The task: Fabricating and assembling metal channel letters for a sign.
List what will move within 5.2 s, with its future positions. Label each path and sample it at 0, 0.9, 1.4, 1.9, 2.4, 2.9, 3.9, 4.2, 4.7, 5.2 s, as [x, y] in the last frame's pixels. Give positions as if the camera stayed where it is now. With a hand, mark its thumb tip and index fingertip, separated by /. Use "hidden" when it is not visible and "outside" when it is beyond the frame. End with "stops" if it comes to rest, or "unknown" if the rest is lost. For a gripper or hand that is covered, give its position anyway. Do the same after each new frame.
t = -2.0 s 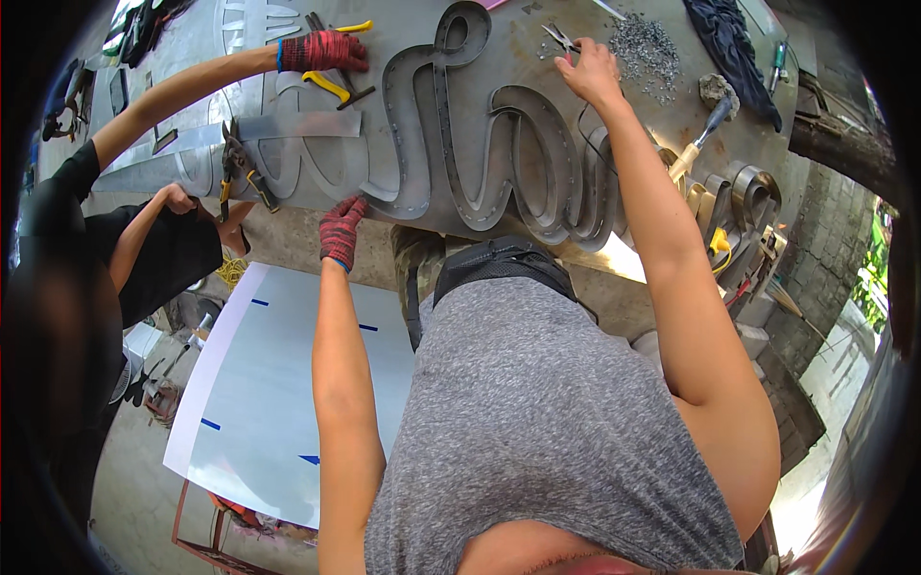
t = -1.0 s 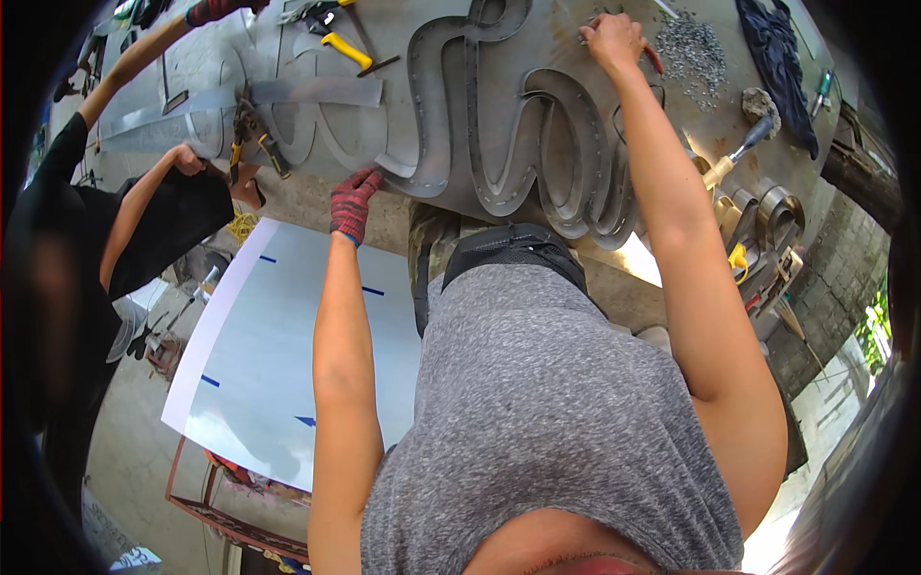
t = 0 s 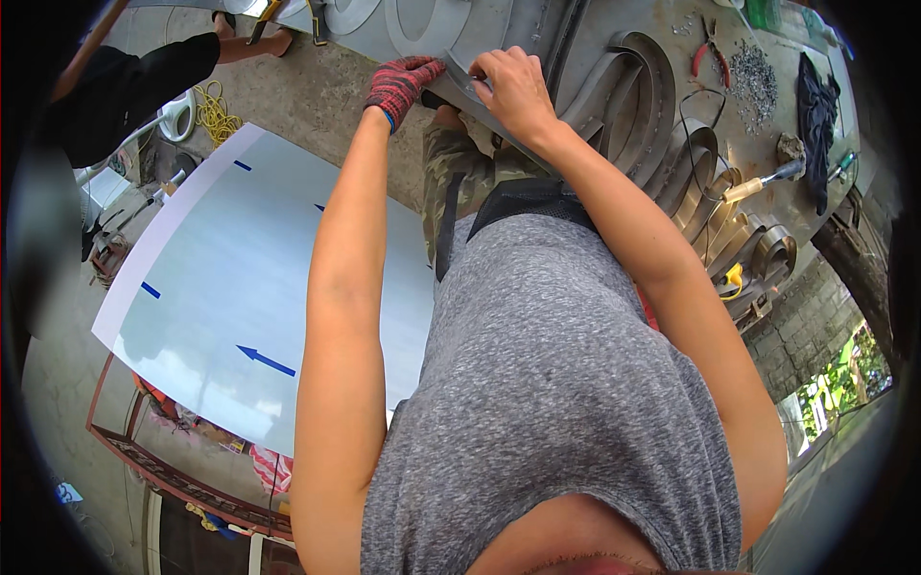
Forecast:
left hand: [442, 65]/[435, 63] [441, 65]/[436, 62] [424, 70]/[421, 65] [419, 73]/[414, 68] [418, 73]/[414, 69] [420, 73]/[417, 69] [433, 68]/[428, 65] [440, 65]/[433, 62] stops
right hand: [478, 82]/[478, 72] [657, 47]/[660, 47] [734, 103]/[734, 96] [729, 95]/[733, 91] [733, 85]/[737, 84] [732, 90]/[736, 90] [703, 65]/[706, 64] [532, 77]/[525, 63] [469, 76]/[463, 66] [604, 40]/[608, 33]

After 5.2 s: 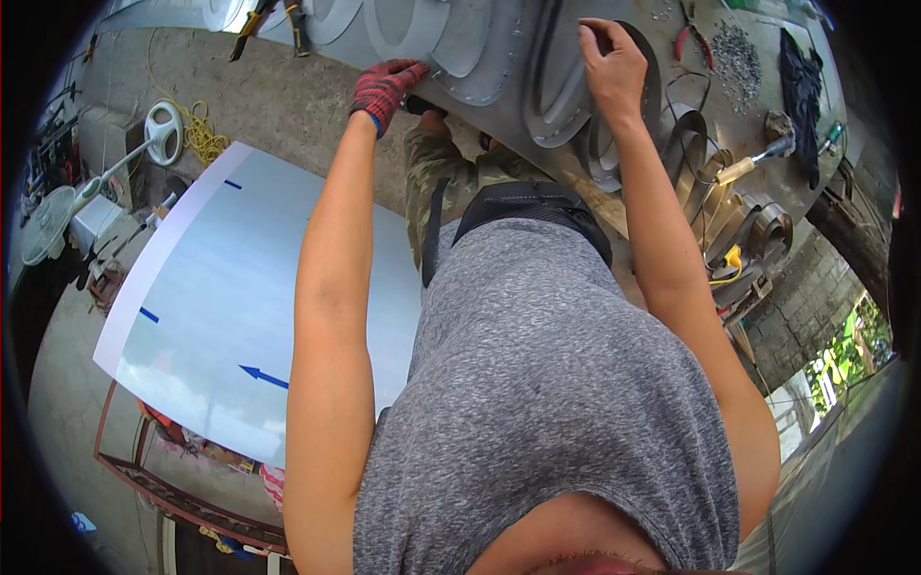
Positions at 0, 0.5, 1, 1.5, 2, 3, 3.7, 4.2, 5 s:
thin flat metal flux brush: [728, 7] [728, 7] outside [737, 12] [571, 41] [440, 76] [438, 64] [437, 67] [449, 68]
right hand: [585, 30]/[587, 23] [706, 5]/[707, 13] [727, 4]/outside [740, 18]/[737, 14] [585, 41]/[573, 36] [449, 66]/[456, 63] [441, 53]/[446, 52] [447, 52]/[450, 47] [459, 77]/[459, 64]

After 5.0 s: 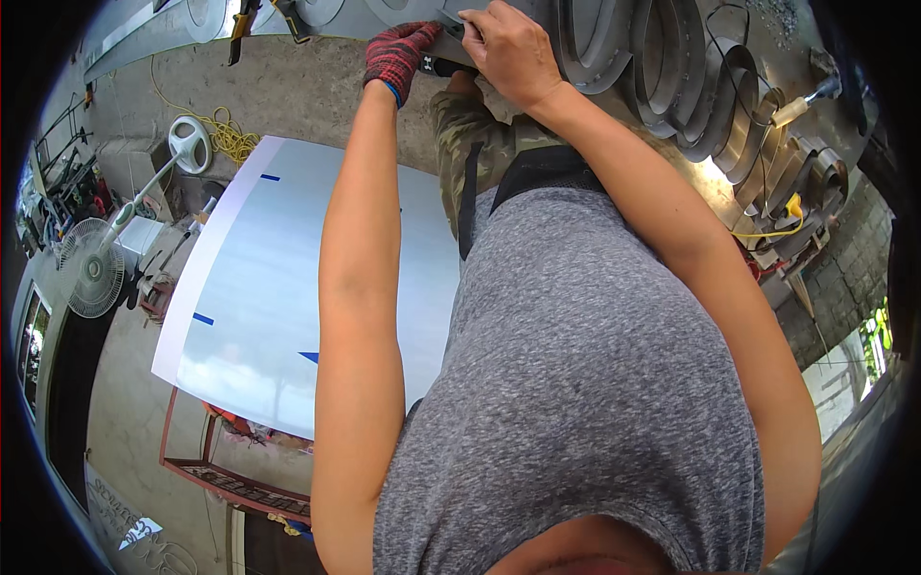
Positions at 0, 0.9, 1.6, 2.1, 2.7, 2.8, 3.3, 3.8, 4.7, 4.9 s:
thin flat metal flux brush: [455, 22] [449, 18] [442, 16] [436, 15] [444, 19] [444, 18] [444, 17] [447, 17] [465, 27] [469, 26]
right hand: [473, 31]/[470, 17] [470, 39]/[463, 17] [461, 38]/[452, 15] [458, 39]/[445, 15] [470, 38]/[457, 20] [468, 38]/[457, 19] [463, 30]/[455, 15] [466, 31]/[459, 16] [488, 47]/[474, 28] [492, 47]/[480, 29]

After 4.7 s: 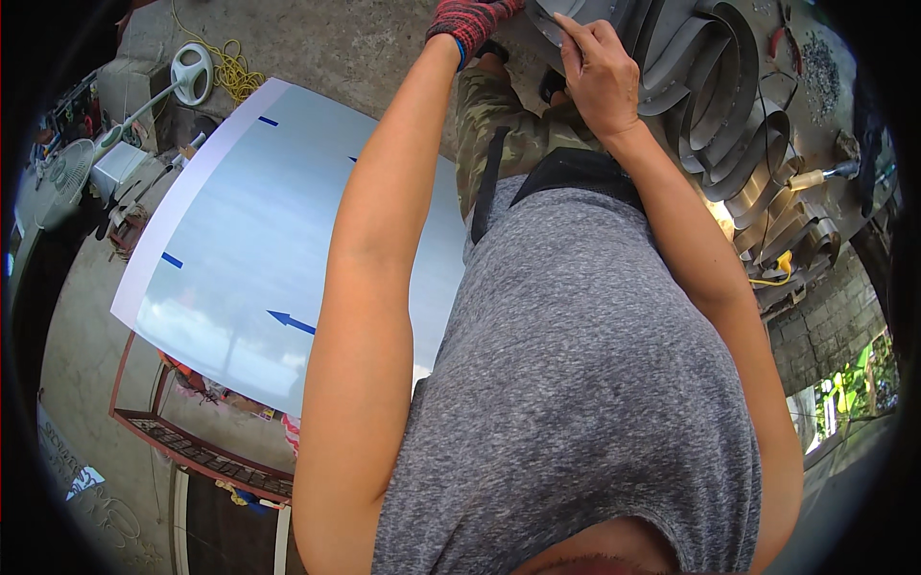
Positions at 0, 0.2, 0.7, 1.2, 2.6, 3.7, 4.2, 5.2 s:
left hand: [520, 0]/[512, 4] outside/[516, 4] [516, 5]/[504, 2] [525, 3]/[513, 0] [503, 26]/[493, 24] [551, 30]/[534, 33] [513, 21]/[497, 21] [503, 3]/[492, 5]

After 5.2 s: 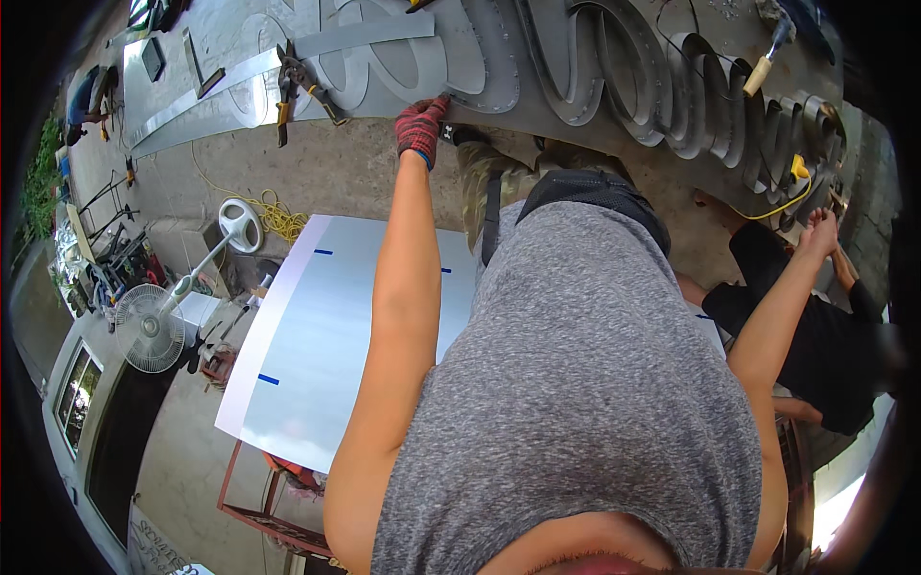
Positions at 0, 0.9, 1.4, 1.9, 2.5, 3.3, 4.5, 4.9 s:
long dark soldering iron with brown handle: hidden hidden [851, 200] [752, 88] [513, 121] [498, 120] stops
right hand: [827, 209]/[826, 208] [846, 260]/[852, 257] [834, 220]/[855, 223] [756, 144]/[765, 126] [552, 160]/[555, 148] [526, 152]/[534, 143] [527, 155]/[534, 152] [529, 157]/[535, 153]

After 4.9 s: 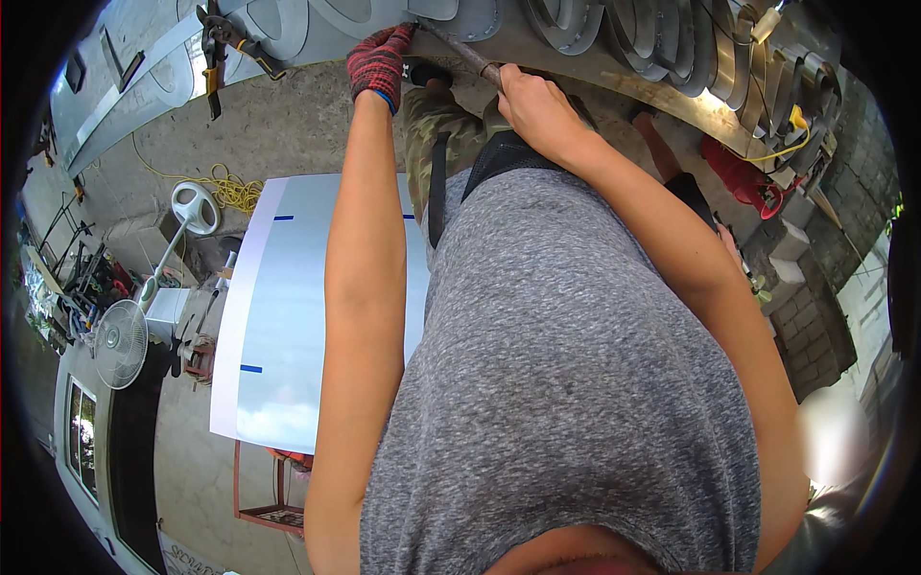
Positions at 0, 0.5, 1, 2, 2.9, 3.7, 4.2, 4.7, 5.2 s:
right hand: [510, 93]/[516, 88] [509, 91]/[514, 87] [508, 89]/[513, 84] [513, 93]/[523, 86] [527, 95]/[534, 87] [527, 97]/[535, 88] [524, 92]/[534, 84] stops

